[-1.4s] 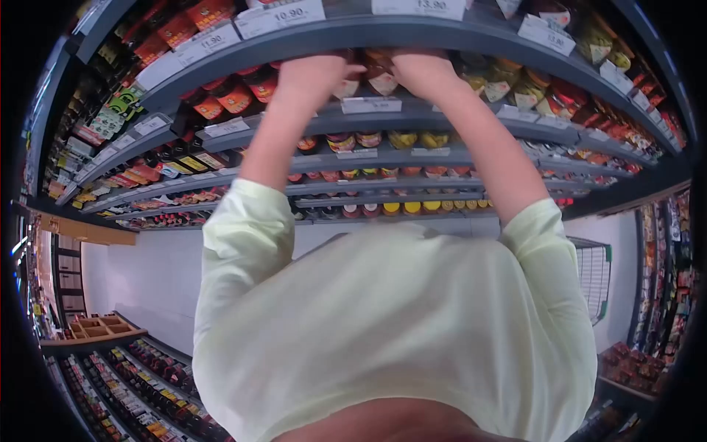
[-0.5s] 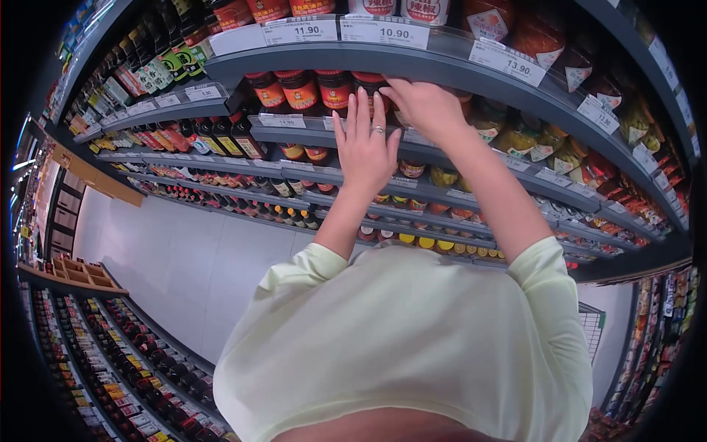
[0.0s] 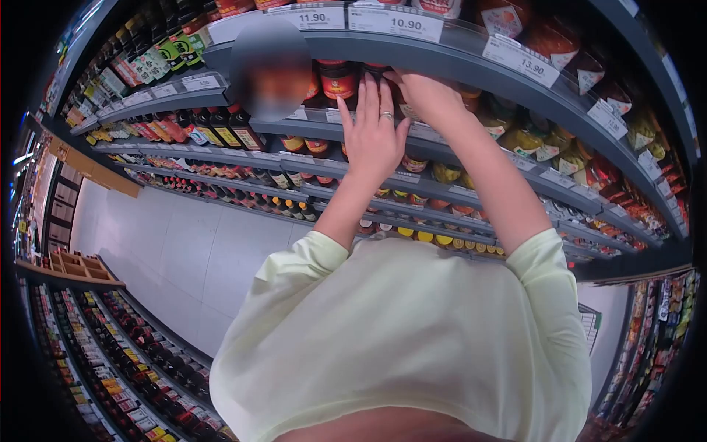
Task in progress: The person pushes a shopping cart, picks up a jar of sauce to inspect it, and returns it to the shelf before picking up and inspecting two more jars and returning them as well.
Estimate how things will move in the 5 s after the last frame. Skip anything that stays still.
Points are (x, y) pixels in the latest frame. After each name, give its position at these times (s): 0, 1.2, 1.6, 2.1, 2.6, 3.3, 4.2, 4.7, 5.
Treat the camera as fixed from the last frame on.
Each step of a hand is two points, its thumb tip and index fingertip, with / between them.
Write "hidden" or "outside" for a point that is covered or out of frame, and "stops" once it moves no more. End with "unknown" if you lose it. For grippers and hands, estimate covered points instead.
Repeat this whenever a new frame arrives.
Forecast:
wire shopping cart with green trim: (589, 329) (573, 345) (577, 341) (575, 350) (565, 346) (568, 342) (577, 355) (586, 363) (593, 364)
left hand: (408, 120)/(383, 81) (518, 314)/(552, 300) (498, 326)/(512, 313) (490, 327)/(503, 312) (481, 317)/(505, 309) (523, 323)/(516, 304) (553, 324)/(539, 310) (563, 322)/(552, 308) (565, 319)/(552, 308)
right hand: (390, 74)/(388, 57) (514, 351)/(525, 347) (508, 354)/(522, 350) (518, 352)/(533, 347) (459, 400)/(469, 398) (479, 397)/(475, 407) (503, 399)/(505, 405) (521, 394)/(524, 399) (525, 392)/(527, 397)

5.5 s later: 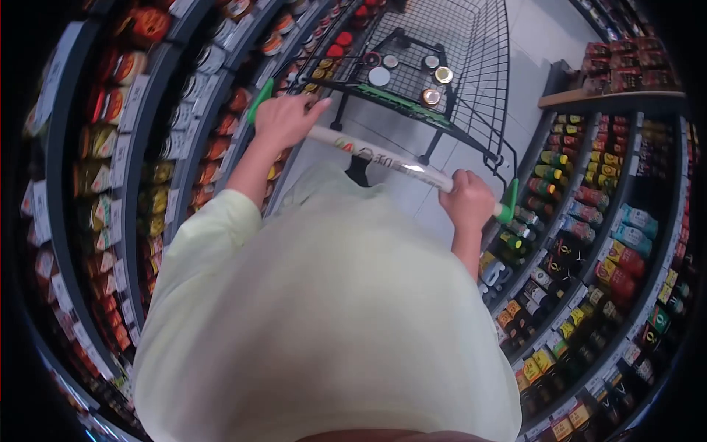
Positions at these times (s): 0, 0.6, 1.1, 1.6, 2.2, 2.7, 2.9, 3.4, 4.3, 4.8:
wire shopping cart with green trim: (420, 75) (406, 30) (404, 12) (427, 1) outside (442, 0) (441, 0) outside outside (459, 5)
left hand: (329, 103)/(314, 103) (335, 67)/(322, 65) (341, 39)/(330, 41) (355, 28)/(342, 28) (369, 17)/(357, 19) (366, 17)/(357, 15) (367, 18)/(357, 16) (367, 19)/(357, 17) (379, 8)/(368, 9) (384, 5)/(370, 19)
right hand: (447, 173)/(461, 185) (451, 142)/(464, 152) (453, 111)/(463, 119) (465, 101)/(474, 105) (478, 88)/(486, 90) (478, 90)/(485, 92) (478, 92)/(485, 94) (475, 92)/(483, 93) (486, 80)/(493, 78) (488, 85)/(493, 80)

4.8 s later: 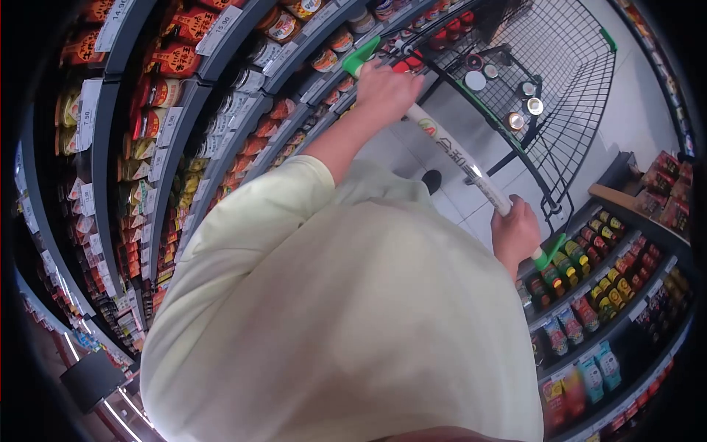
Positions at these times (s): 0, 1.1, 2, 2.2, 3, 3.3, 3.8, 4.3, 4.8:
wire shopping cart with green trim: (514, 99) (474, 137) (462, 167) (461, 163) (472, 148) (471, 146) (473, 136) (486, 131) (495, 122)
left hand: (422, 79)/(407, 87) (376, 161)/(364, 157) (352, 212)/(353, 185) (356, 221)/(369, 196) (373, 186)/(385, 156) (374, 185)/(384, 152) (376, 177)/(385, 148) (376, 165)/(384, 133) (378, 160)/(387, 131)
right hand: (504, 202)/(512, 199) (450, 266)/(459, 262) (418, 296)/(424, 300) (424, 298)/(429, 303) (436, 282)/(442, 288) (419, 291)/(434, 286) (431, 278)/(438, 278) (440, 275)/(446, 275) (439, 277)/(448, 267)

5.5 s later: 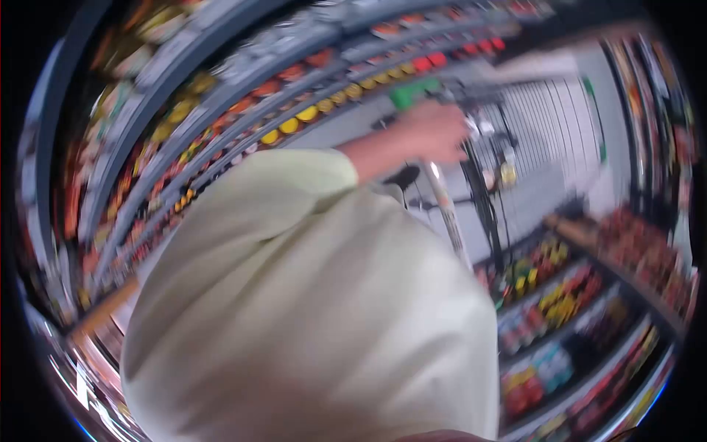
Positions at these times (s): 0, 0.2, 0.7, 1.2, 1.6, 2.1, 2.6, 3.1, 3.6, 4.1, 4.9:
wire shopping cart with green trim: (514, 155) (495, 158) (490, 159) (496, 156) (497, 158) (542, 166) stops
red chili sauce jar with yellow lid: (496, 190) (496, 190) (496, 190) (470, 179) (496, 168) (509, 181) (456, 161) (445, 178) (483, 224) (504, 242) (478, 237)
left hand: (458, 158)/(462, 136) (458, 157)/(472, 132) (433, 159)/(457, 135) (430, 161)/(449, 135) (439, 165)/(461, 136) (479, 219)/(509, 151) (438, 198)/(455, 127) (419, 227)/(436, 147) (470, 287)/(486, 194) (482, 310)/(507, 220) (450, 295)/(477, 228)
right hand: (449, 279)/(467, 266) (460, 275)/(474, 269) (514, 189)/(513, 190) (464, 178)/(478, 177) (509, 173)/(507, 164) (535, 194)/(539, 170) (487, 182)/(495, 155) (492, 199)/(489, 165) (526, 232)/(530, 189) (558, 238)/(542, 198) (540, 218)/(502, 195)

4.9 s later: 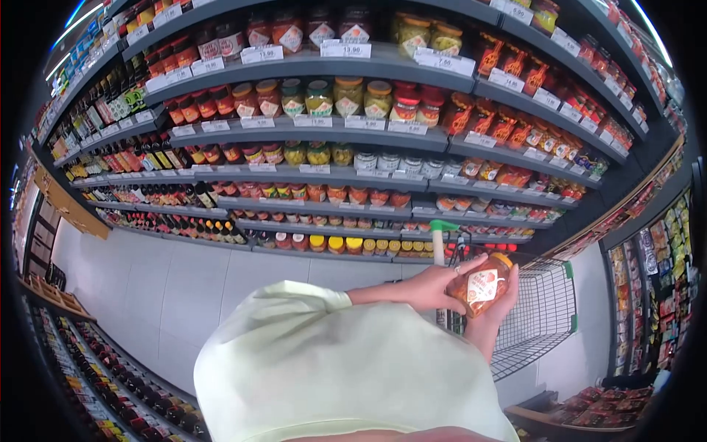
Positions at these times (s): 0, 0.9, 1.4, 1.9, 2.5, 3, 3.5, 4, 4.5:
red chili sauce jar with yellow lid: (481, 284) (482, 293) (480, 297) (478, 298) (477, 298) (476, 295) stops
left hand: (461, 312)/(485, 253) (457, 322)/(482, 266) (464, 323)/(481, 273) (467, 329)/(478, 275) (463, 326)/(477, 277) (464, 322)/(476, 275) (465, 324)/(476, 273) stops
right hand: (517, 269)/(497, 255) (514, 275)/(493, 266) (511, 281)/(493, 275) (509, 285)/(500, 279) stops

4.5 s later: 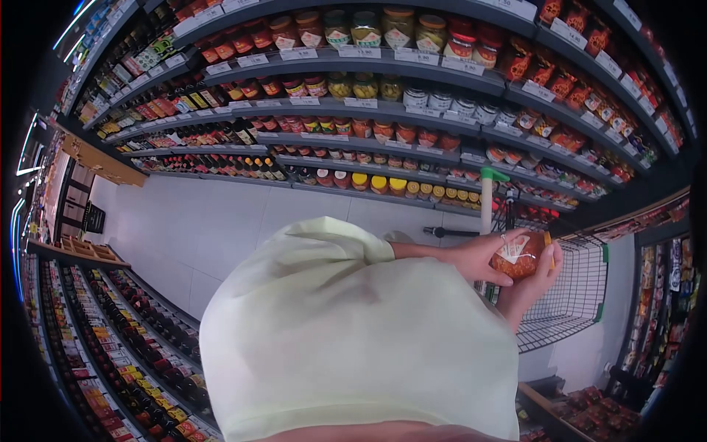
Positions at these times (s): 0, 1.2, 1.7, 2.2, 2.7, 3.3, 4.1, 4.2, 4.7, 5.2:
red chili sauce jar with yellow lid: (521, 253) (526, 244) (521, 232) (524, 235) (524, 249) (510, 250) (324, 46) (318, 37) (307, 30) (308, 26)
left hand: (506, 286)/(528, 227) (513, 270)/(528, 219) (500, 255)/(519, 196) (506, 260)/(523, 209) (504, 273)/(523, 220) (489, 276)/(512, 220) (304, 59)/(293, 33) (298, 50)/(291, 32) (304, 33)/(308, 22) (303, 20)/(304, 12)
right hand: (553, 249)/(552, 242) (571, 252)/(555, 221) (560, 237)/(542, 216) (558, 240)/(541, 216) (556, 255)/(543, 232) (523, 250)/(544, 228) (322, 44)/(345, 28) (315, 37)/(339, 20) (299, 34)/(322, 15) (297, 31)/(321, 14)

